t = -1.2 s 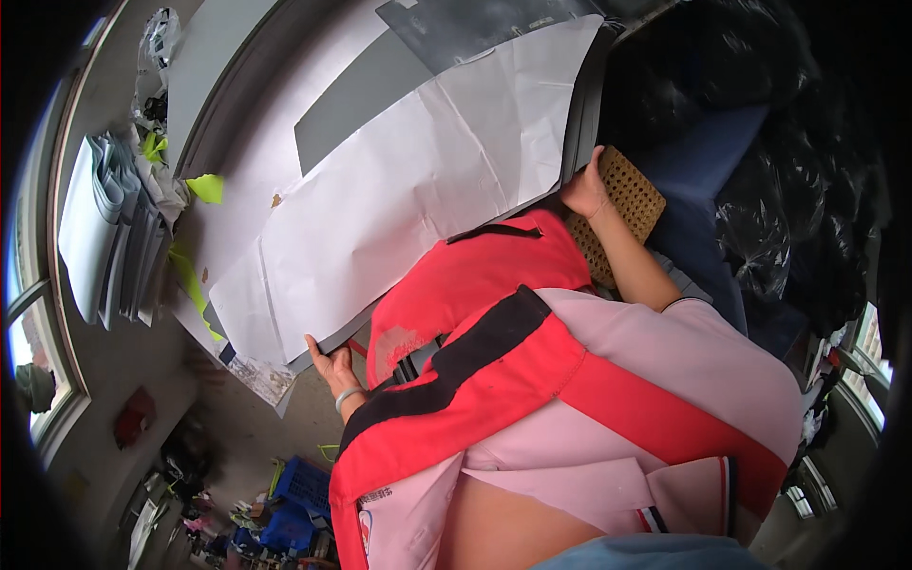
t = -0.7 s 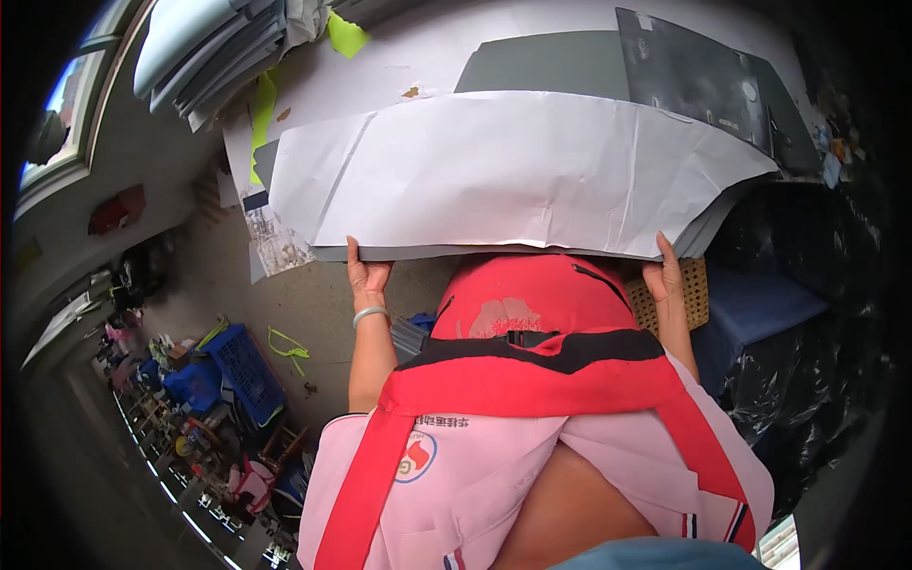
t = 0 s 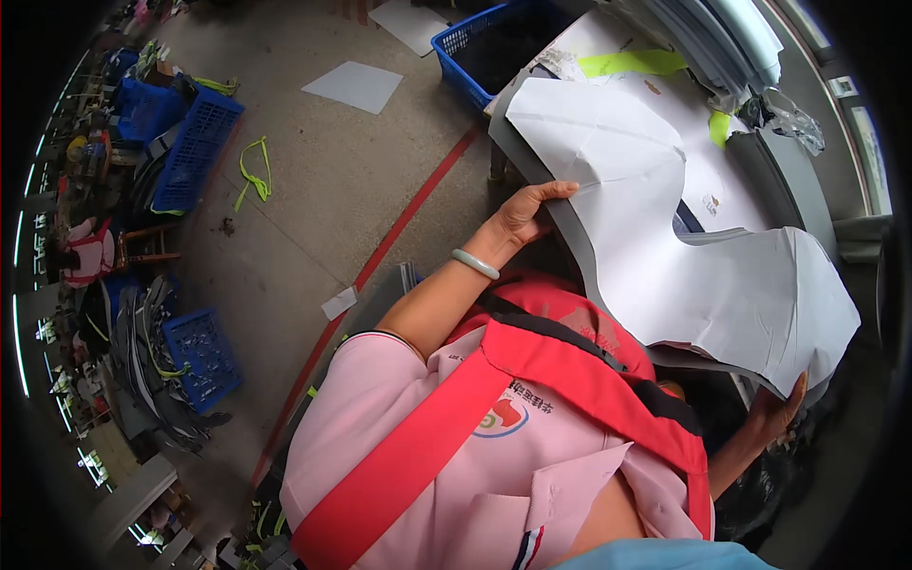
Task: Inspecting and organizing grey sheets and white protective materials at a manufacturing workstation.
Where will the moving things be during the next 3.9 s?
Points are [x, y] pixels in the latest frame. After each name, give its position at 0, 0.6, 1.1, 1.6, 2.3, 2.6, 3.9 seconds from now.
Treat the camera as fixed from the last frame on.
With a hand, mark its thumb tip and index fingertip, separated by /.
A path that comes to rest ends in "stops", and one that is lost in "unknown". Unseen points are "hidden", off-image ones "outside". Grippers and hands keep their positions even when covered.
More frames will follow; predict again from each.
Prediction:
stack of grey and white sheets: [677, 285] [381, 110] [244, 75] [204, 36] [170, 21] [164, 20] [145, 19]
left hand: [572, 187]/[578, 183] [291, 157]/[301, 149] [207, 149]/[213, 149] [174, 98]/[180, 96] [148, 58]/[152, 61] [143, 53]/[148, 54] [130, 43]/[132, 46]
right hand: [800, 381]/[800, 362] [553, 49]/[560, 43] outside outside outside outside outside

